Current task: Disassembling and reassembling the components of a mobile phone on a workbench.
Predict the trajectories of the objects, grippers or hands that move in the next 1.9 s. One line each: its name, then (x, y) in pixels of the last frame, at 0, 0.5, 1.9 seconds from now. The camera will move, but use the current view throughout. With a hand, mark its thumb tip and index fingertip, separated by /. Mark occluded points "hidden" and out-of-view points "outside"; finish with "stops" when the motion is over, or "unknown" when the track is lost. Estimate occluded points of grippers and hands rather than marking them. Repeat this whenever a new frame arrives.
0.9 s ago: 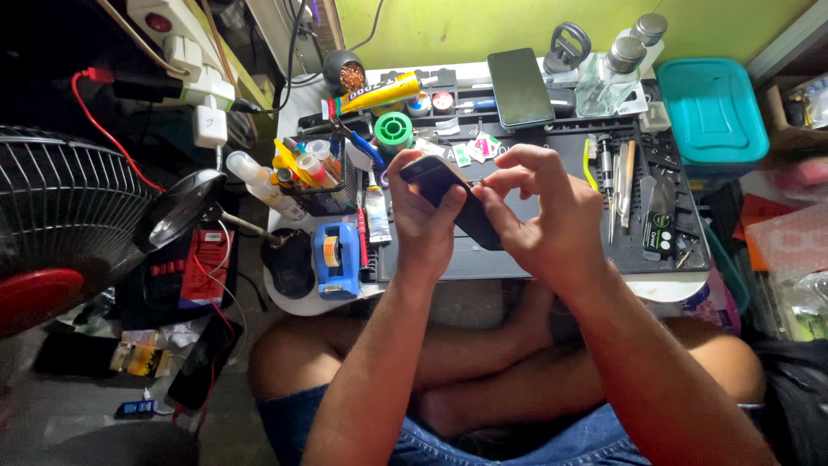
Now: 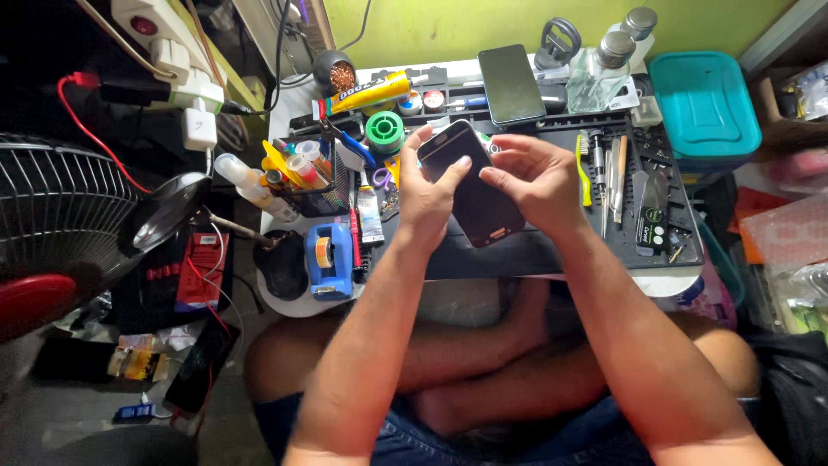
left hand: (468, 157)/(428, 127) (476, 149)/(441, 109) (479, 155)/(447, 109)
right hand: (483, 172)/(494, 139) (489, 166)/(501, 144) (497, 163)/(505, 148)

